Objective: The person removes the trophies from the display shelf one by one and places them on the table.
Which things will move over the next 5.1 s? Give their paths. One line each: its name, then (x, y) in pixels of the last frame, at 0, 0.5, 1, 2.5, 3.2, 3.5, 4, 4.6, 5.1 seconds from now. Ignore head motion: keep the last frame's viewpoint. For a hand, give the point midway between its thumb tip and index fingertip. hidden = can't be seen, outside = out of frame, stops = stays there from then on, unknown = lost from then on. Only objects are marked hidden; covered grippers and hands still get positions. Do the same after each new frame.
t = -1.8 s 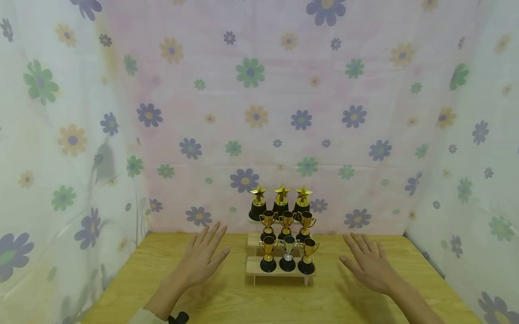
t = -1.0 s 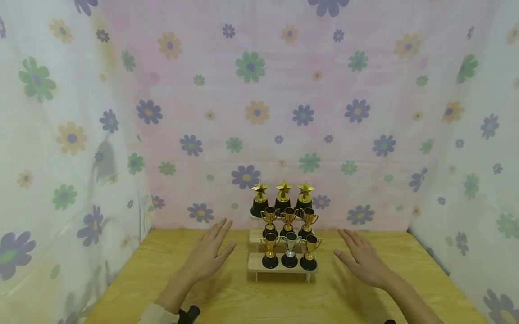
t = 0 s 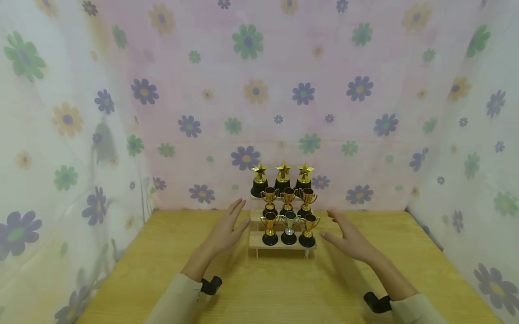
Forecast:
right hand: (318, 221) (310, 224) (307, 226) (301, 237) (301, 238) (300, 237) (302, 239) (305, 237) (307, 241)

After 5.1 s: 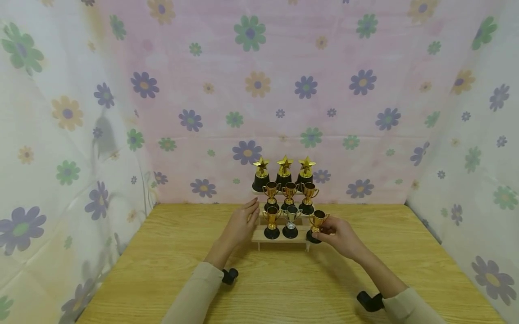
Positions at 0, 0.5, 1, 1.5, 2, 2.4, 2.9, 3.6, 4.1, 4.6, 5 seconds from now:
small gold cup trophy: (316, 226) (320, 227) (327, 226) (332, 226) (336, 227) (337, 227) (340, 228) stops
right hand: (309, 235) (311, 235) (319, 234) (325, 234) (329, 232) (332, 233) (334, 234) (334, 238) (334, 239) (338, 238) (342, 243)

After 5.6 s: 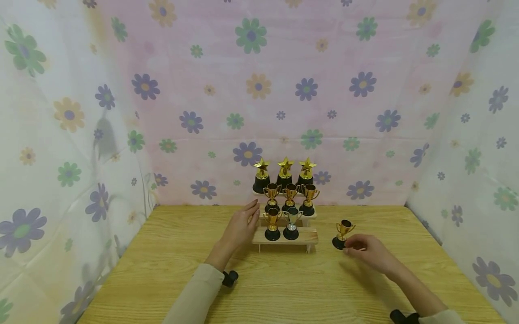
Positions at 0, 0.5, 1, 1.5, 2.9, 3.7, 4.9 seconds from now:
right hand: (337, 248) (327, 243) (314, 239) (303, 235) (284, 230) (283, 230) (288, 229)

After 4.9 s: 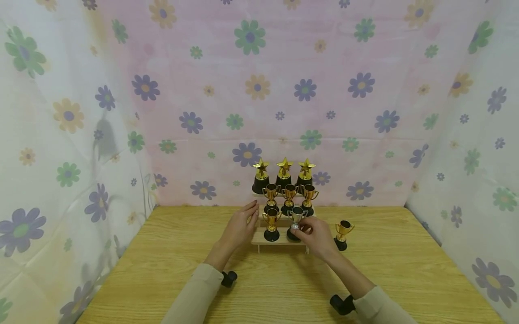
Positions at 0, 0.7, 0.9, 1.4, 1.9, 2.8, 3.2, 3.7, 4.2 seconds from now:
small silver cup trophy: (295, 224) (300, 224) (302, 224) (307, 226) (314, 229) (324, 232) (328, 234) (330, 240) (331, 243)
right hand: (287, 230) (292, 231) (293, 232) (299, 233) (306, 235) (316, 238) (320, 239) (321, 244) (322, 247)

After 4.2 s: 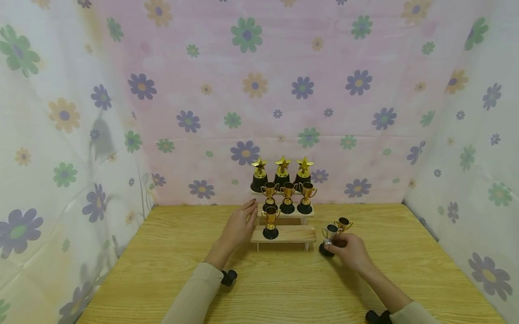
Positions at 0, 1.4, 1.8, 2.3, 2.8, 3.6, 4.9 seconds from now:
right hand: (321, 244) (321, 246) (325, 247) (328, 250) (320, 249) (302, 241) (282, 233)

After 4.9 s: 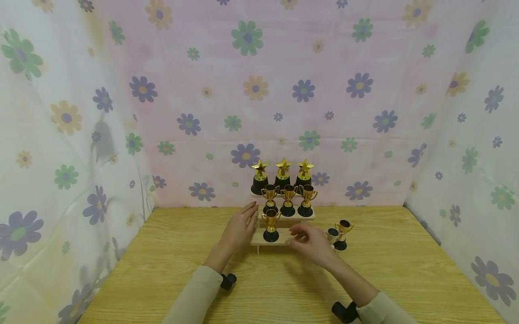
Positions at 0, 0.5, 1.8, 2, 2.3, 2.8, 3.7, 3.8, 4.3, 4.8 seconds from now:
small gold cup trophy: (271, 226) (271, 226) (271, 226) (271, 226) (270, 226) (270, 225) (272, 227) (273, 228) (278, 230) (283, 235)
right hand: (282, 236) (280, 236) (267, 231) (265, 231) (263, 231) (262, 231) (265, 233) (265, 234) (270, 237) (276, 243)

